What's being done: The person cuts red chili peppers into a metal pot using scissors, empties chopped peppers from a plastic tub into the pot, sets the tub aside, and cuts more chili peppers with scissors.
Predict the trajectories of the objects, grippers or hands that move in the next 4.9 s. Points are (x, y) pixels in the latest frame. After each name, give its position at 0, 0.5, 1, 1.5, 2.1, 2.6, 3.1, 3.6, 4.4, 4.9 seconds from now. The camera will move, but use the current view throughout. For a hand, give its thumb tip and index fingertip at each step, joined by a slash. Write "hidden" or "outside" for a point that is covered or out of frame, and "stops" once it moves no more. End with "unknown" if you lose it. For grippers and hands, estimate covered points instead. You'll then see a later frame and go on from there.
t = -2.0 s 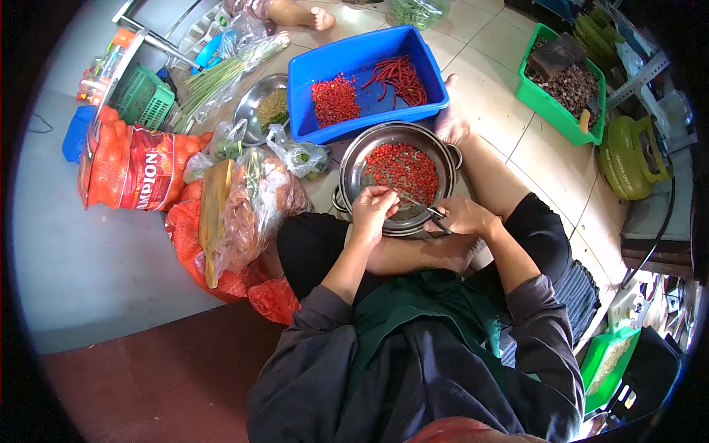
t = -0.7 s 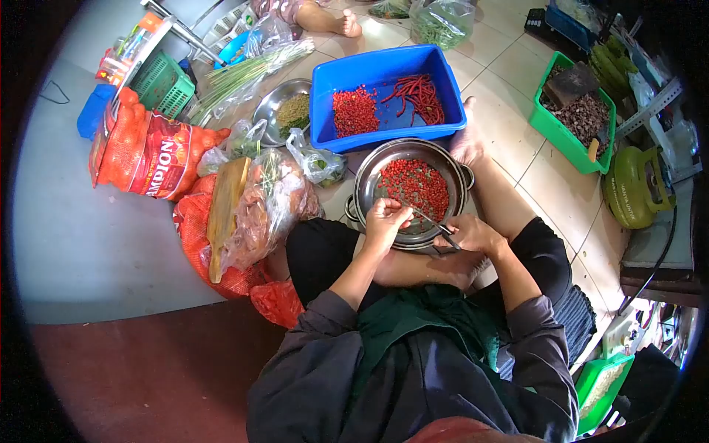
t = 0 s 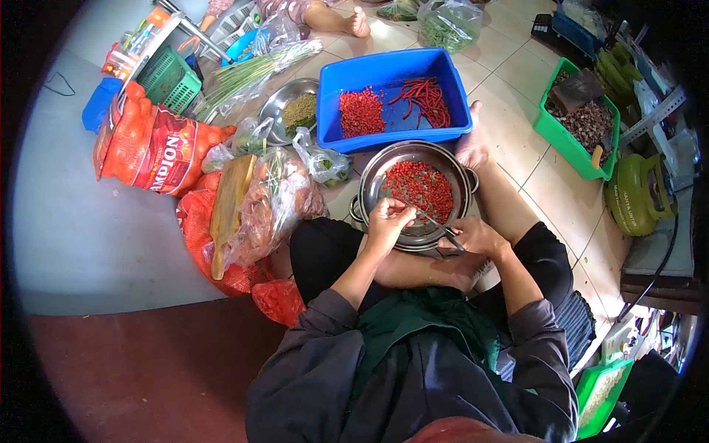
black-handled scissors: (443, 228) (446, 228) (444, 229) (444, 231) (443, 231) (444, 211) (432, 205) (443, 199) (459, 200) (449, 198)
blue plastic tub: (392, 101) (392, 101) (392, 101) (392, 101) (392, 101) (392, 101) (392, 101) (403, 99) (406, 110) (406, 110)
left hand: (412, 208)/(403, 206) (407, 208)/(400, 206) (410, 209)/(401, 207) (409, 210)/(401, 209) (410, 206)/(403, 206) (410, 208)/(407, 207) (437, 210)/(433, 211) (400, 144)/(395, 129) (436, 215)/(459, 200) (408, 171)/(405, 163)
right hand: (442, 244)/(453, 236) (443, 241)/(454, 235) (442, 242)/(453, 234) (442, 245)/(452, 237) (445, 242)/(453, 234) (451, 230)/(464, 222) (449, 225)/(462, 215) (456, 217)/(468, 216) (459, 237)/(477, 214) (467, 228)/(478, 220)

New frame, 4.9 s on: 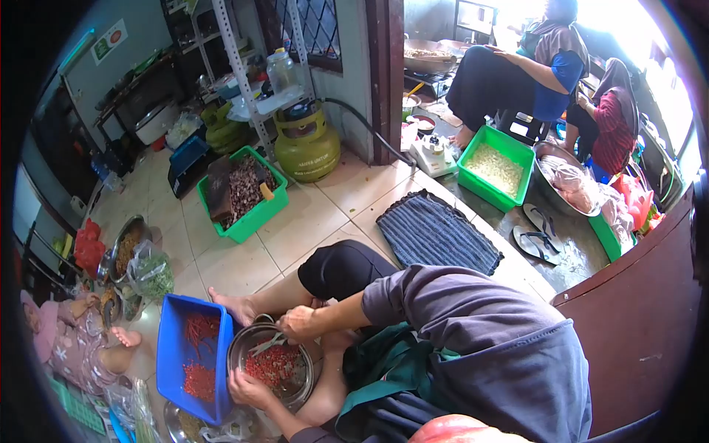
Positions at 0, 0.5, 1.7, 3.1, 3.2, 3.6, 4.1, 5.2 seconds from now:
black-handled scissors: (274, 342) (274, 322) (282, 331) stops
left hand: (241, 371)/(236, 371) (222, 411)/(211, 423) (218, 415)/(218, 423) (217, 416)/(216, 423) (217, 416)/(215, 421) (218, 416)/(217, 425) (219, 414)/(218, 424) (211, 416)/(216, 417)
right hand: (290, 338)/(286, 327) (273, 329)/(276, 319) (278, 342)/(268, 333) (295, 283)/(297, 265) (295, 283)/(297, 266) (278, 286)/(261, 269) (245, 325)/(226, 311) (211, 348)/(188, 329)

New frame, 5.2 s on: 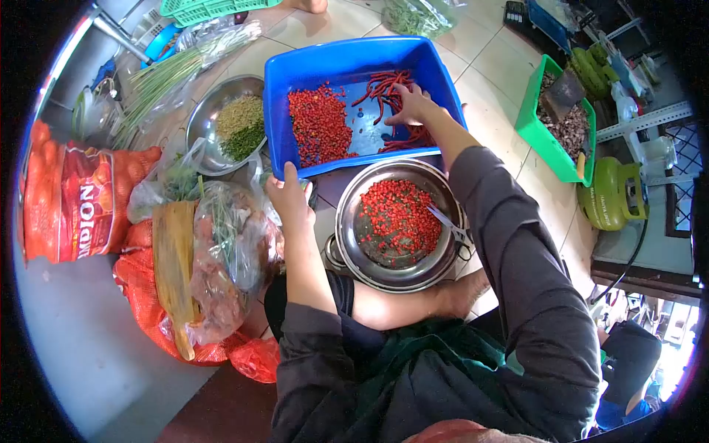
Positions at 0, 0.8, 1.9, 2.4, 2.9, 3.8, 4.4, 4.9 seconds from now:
bunch of long red chilies: (401, 102) (417, 97) (405, 86) (314, 188) (310, 238) (317, 233) stops
bunch of long red chilies: hidden hidden hidden (383, 115) (383, 115) (385, 138) (375, 112) (306, 222)
left hand: (287, 164)/(285, 168) (294, 163)/(286, 161) (382, 163)/(390, 156) (252, 221)/(292, 204) (300, 217)/(315, 224) (320, 220)/(308, 214) (294, 208)/(293, 204) (251, 212)/(279, 203)
right hand: (388, 124)/(396, 82) (406, 82)/(407, 79) (406, 64)/(407, 66) (302, 186)/(313, 170) (303, 253)/(306, 223) (390, 154)/(386, 119) (395, 126)/(374, 116) (310, 211)/(296, 196)

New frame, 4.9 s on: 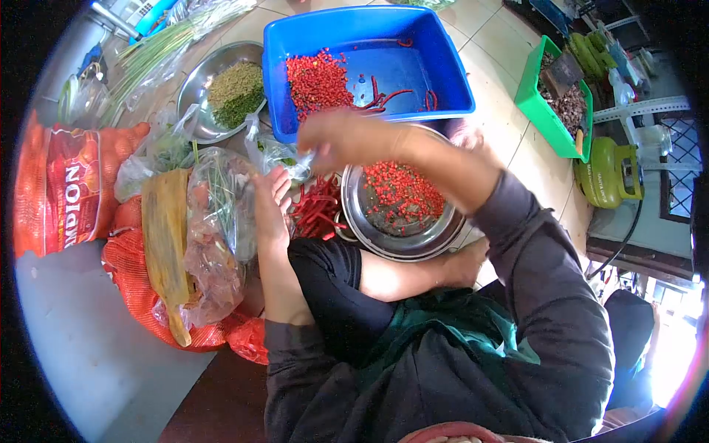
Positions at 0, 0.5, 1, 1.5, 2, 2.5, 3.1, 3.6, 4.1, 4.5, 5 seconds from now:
blue plastic tub: (363, 72) (363, 72) (363, 72) (363, 72) (363, 72) (363, 72) (363, 72) (369, 69) (374, 72) (399, 113) (434, 126)
few long red chilies: (379, 102) (374, 109) (344, 79) hidden hidden hidden hidden hidden hidden hidden hidden
left hand: (251, 175)/(279, 168) (284, 163)/(290, 162) (263, 168)/(282, 162) (253, 170)/(282, 164) (271, 167)/(287, 164) (263, 171)/(280, 166) (282, 159)/(280, 156) (266, 168)/(266, 160) (246, 178)/(265, 162) (227, 182)/(264, 151) (357, 212)/(359, 172)
right hand: (320, 169)/(304, 153) (385, 115)/(375, 107) (373, 99)/(365, 86) (372, 85)/(377, 76) (412, 95)/(410, 89) (335, 93)/(335, 78) (388, 54)/(383, 49) (362, 103)/(336, 128) (399, 123)/(388, 124) (491, 157)/(476, 160) (528, 122)/(523, 105)

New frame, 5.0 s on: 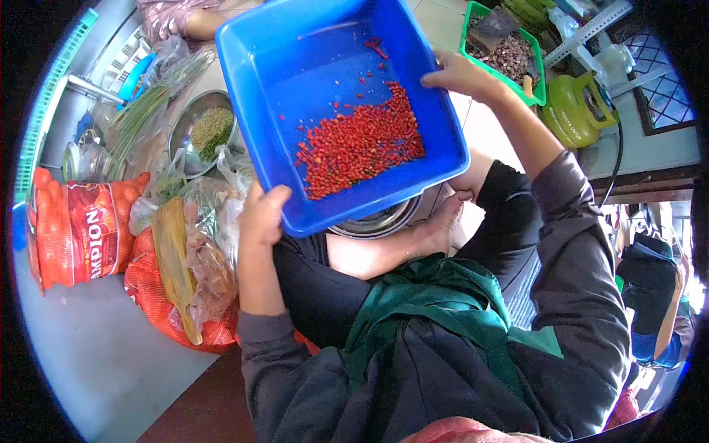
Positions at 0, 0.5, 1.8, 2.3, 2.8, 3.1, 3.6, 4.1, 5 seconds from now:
blue plastic tub: (341, 113) (341, 134) (380, 133) (393, 119) (367, 123) (316, 72) (629, 189) (622, 306) (606, 309)
small red chili pepper: (378, 49) (368, 61) (469, 184) hidden hidden hidden hidden hidden (576, 247)
left hand: (287, 191)/(286, 163) (317, 227)/(302, 188) (315, 243)/(319, 218) (300, 265)/(321, 255) (273, 255)/(264, 238) (264, 229)/(246, 215) (549, 221)/(562, 170) (531, 259)/(550, 223) (509, 246)/(521, 221)
right hand: (425, 78)/(422, 67) (364, 71)/(364, 65) (469, 168)/(460, 163) (454, 116)/(448, 114) (428, 113)/(415, 110) (476, 141)/(457, 128) (571, 272)/(570, 255) (593, 305)/(587, 311) (588, 236)/(586, 235)

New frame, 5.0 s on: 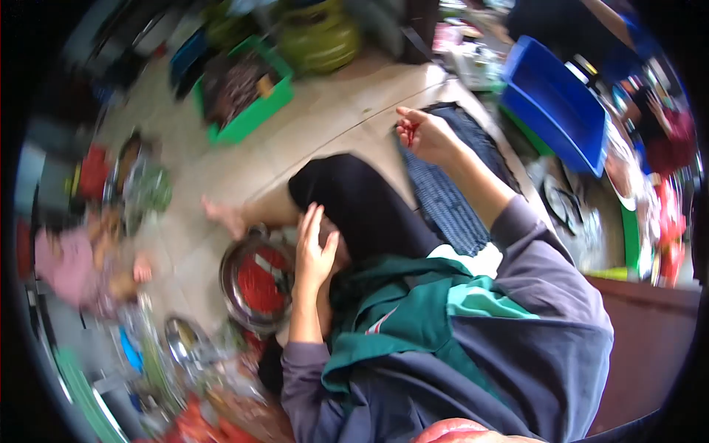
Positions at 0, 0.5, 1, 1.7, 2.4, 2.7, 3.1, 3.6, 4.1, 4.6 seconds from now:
black-handled scissors: (275, 272) (275, 272) (275, 272) (266, 273) (256, 299) (257, 295) (263, 287) (272, 296) (275, 289) (275, 289)
small red chili pepper: (408, 133) (265, 292) (235, 313) (238, 312) (253, 303) (249, 301) (246, 304) (249, 302) stops
left hand: (336, 232)/(321, 207) (272, 301)/(253, 297) (237, 314)/(235, 311) (233, 314)/(235, 311) (248, 300)/(251, 296) (246, 301)/(247, 297) (243, 303)/(242, 304) (249, 300)/(246, 303) stops
right hand: (406, 110)/(401, 114) (249, 275)/(253, 289) (252, 299)/(256, 293) (275, 285)/(279, 271) (268, 311)/(274, 298) (270, 302)/(275, 303) (264, 299)/(284, 292) (279, 306)/(292, 290) (284, 297)/(294, 284) (283, 298)/(294, 285)

